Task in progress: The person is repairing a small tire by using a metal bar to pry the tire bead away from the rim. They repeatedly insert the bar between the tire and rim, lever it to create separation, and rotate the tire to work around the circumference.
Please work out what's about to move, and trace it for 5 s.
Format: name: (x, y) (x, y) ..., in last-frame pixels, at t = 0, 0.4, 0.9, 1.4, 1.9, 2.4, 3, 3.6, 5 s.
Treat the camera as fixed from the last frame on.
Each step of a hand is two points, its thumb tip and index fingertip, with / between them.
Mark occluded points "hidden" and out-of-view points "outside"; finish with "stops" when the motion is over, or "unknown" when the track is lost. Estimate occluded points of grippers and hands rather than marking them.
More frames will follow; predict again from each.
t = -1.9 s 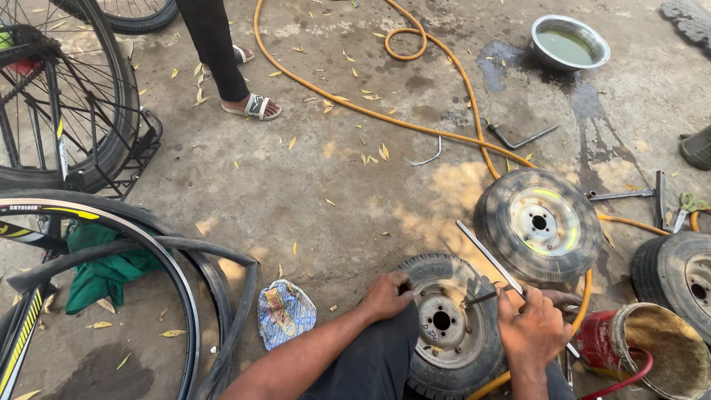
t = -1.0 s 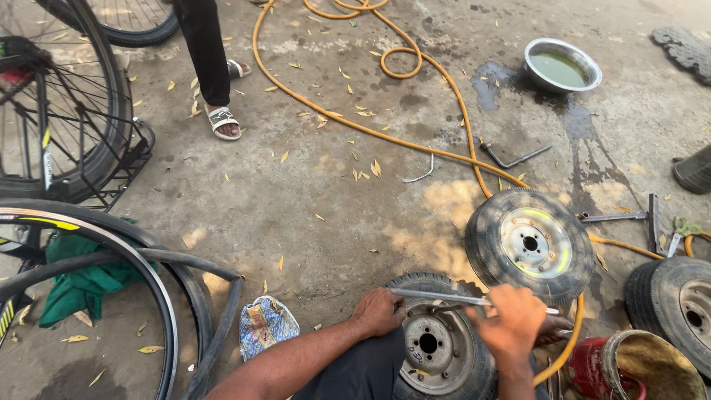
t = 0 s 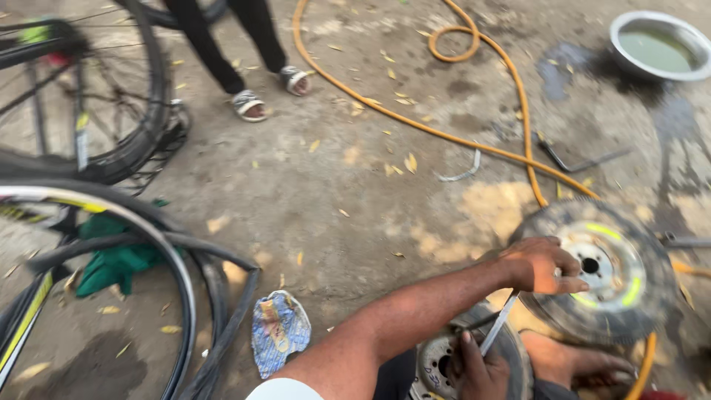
metal T-handle socket wrench: (497, 326) (475, 316) (451, 306) (509, 320) (476, 319) (491, 328) (500, 316) (495, 307) (494, 351)
left hand: (578, 293)/(564, 284) (540, 292)/(552, 259) (490, 322)/(498, 305) (524, 243)/(510, 235) (520, 256)/(522, 242) (508, 338)/(518, 327) (448, 289)/(444, 305) (470, 224)/(478, 226) (444, 384)/(461, 360)
right hand: (469, 340)/(460, 343) (461, 316)/(457, 320) (546, 297)/(548, 291) (547, 376)/(553, 386) (439, 377)/(439, 395) (393, 314)/(398, 324) (572, 300)/(577, 301) (501, 355)/(501, 373) (498, 353)/(525, 318)

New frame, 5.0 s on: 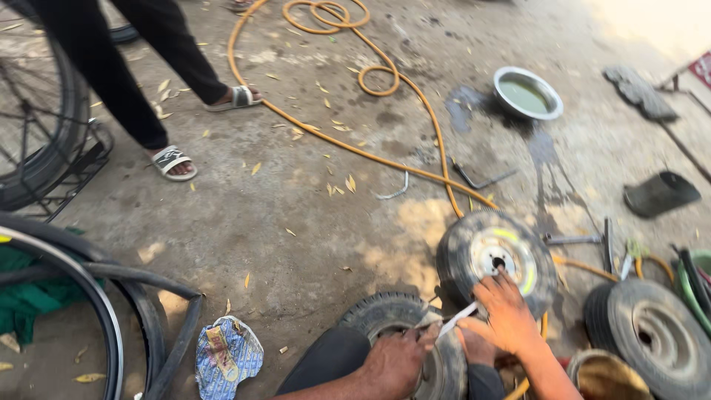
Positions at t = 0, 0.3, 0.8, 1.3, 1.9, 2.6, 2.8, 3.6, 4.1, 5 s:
metal T-handle socket wrench: (455, 319) (438, 307) (451, 295) (460, 292) (465, 294) (459, 314) (447, 327) (498, 324) (429, 332) (406, 336)
left hand: (419, 357)/(430, 333) (405, 282)/(405, 285) (407, 243)/(406, 247) (423, 232)/(419, 233) (435, 226)/(428, 227) (425, 267)/(426, 271) (410, 278)/(407, 275) (383, 313)/(386, 305) (391, 316)/(391, 308) (468, 316)/(475, 297)
right hand: (458, 320)/(475, 286) (451, 301)/(483, 285) (471, 306)/(498, 312) (477, 309)/(500, 327) (476, 313)/(502, 339) (470, 335)/(500, 357) (454, 341)/(486, 352) (516, 312)/(544, 317) (418, 324)/(433, 332) outside/(352, 382)

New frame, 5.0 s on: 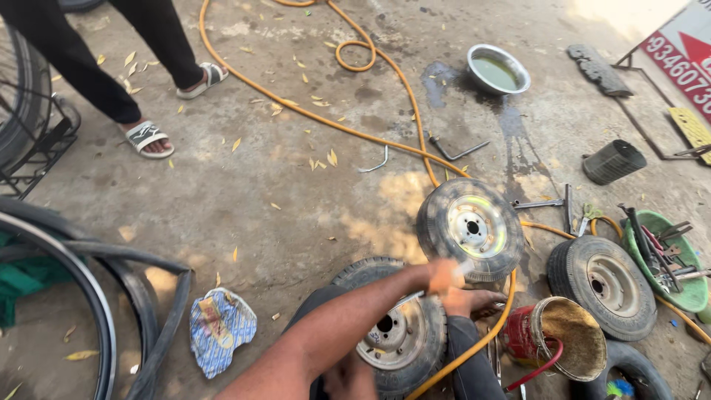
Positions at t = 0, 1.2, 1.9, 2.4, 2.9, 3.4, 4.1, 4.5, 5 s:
metal T-handle socket wrench: (411, 297) (441, 271) (457, 295) (442, 249) (441, 271) (449, 267) (448, 266) (446, 267) (443, 273)
left hand: (468, 279)/(475, 264) (461, 251)/(465, 212) (433, 342)/(447, 318) (407, 183)/(405, 181) (423, 192)/(423, 192) (452, 199)/(449, 197) (454, 190)/(480, 146) (452, 190)/(484, 150) (463, 203)/(462, 202)
right hand: (345, 360)/(359, 337) (445, 320)/(446, 315) (464, 241)/(466, 237) (476, 273)/(491, 280) (456, 314)/(469, 326) (452, 315)/(451, 328) (439, 298)/(440, 320) (436, 298)/(435, 319) (431, 314)/(430, 324)

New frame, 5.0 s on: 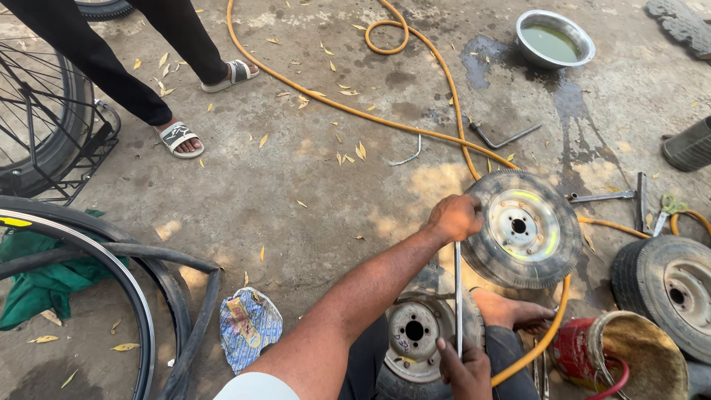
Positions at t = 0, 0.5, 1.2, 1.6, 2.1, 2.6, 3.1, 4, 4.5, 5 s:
metal T-handle socket wrench: (459, 294) (457, 289) (455, 301) (454, 281) (443, 316) (444, 297) (445, 327) (445, 296) (459, 315) (463, 322)
left hand: (480, 216)/(479, 214) (500, 242)/(503, 232) (409, 376)/(418, 322) (445, 346)/(431, 300) (413, 326)/(406, 315) (400, 255)/(397, 256) (399, 265)/(393, 266) (420, 278)/(408, 290) (359, 281)/(370, 285) (374, 295)/(376, 294)
right hand: (445, 341)/(445, 352) (411, 327)/(414, 343) (469, 283)/(486, 258) (454, 244)/(465, 250) (463, 286)/(471, 298) (477, 288)/(486, 304) (460, 344)/(480, 345) (459, 318)/(488, 302) (457, 329)/(476, 322) (457, 336)/(471, 331)

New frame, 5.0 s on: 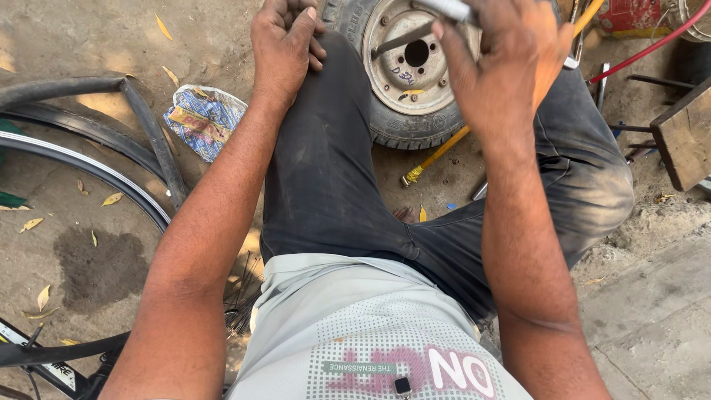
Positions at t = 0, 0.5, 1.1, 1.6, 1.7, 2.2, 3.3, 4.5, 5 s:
metal T-handle socket wrench: (450, 11) (442, 30) (412, 69) (379, 101) (384, 62) (392, 150) (351, 140) (441, 190) (328, 145)
left hand: (309, 14)/(313, 12) (407, 63)/(405, 51) (407, 75)/(411, 56) (406, 37)/(400, 58) (424, 50)/(409, 62) (349, 194)/(340, 167) (296, 204)/(296, 169) (369, 233)/(370, 217) (386, 9)/(392, 5)
right hand: (442, 39)/(463, 22) (433, 48)/(451, 26) (407, 76)/(437, 51) (460, 137)/(478, 127) (476, 119)/(490, 116) (451, 78)/(462, 89) (399, 34)/(400, 47) (550, 109)/(529, 118) (303, 238)/(310, 256)

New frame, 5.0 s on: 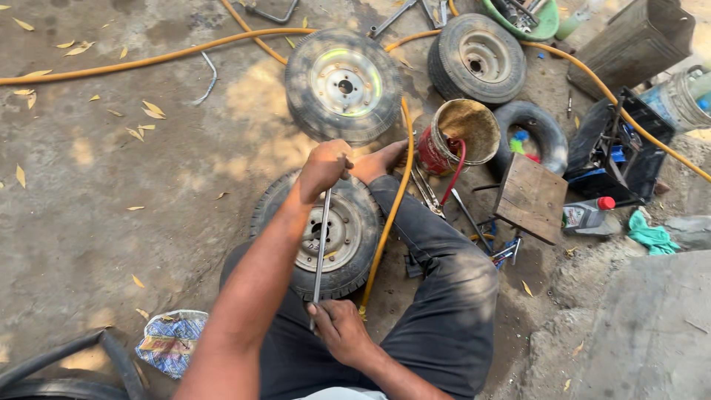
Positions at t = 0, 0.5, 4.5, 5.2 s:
metal T-handle socket wrench: (323, 239) (389, 245) (320, 225) (342, 236)
left hand: (341, 158)/(344, 155) (339, 295)/(334, 262) (138, 187)/(115, 159) (203, 146)/(201, 137)
right hand: (318, 307)/(325, 325) (418, 231)/(409, 234) (373, 267)/(403, 253) (379, 296)/(392, 302)

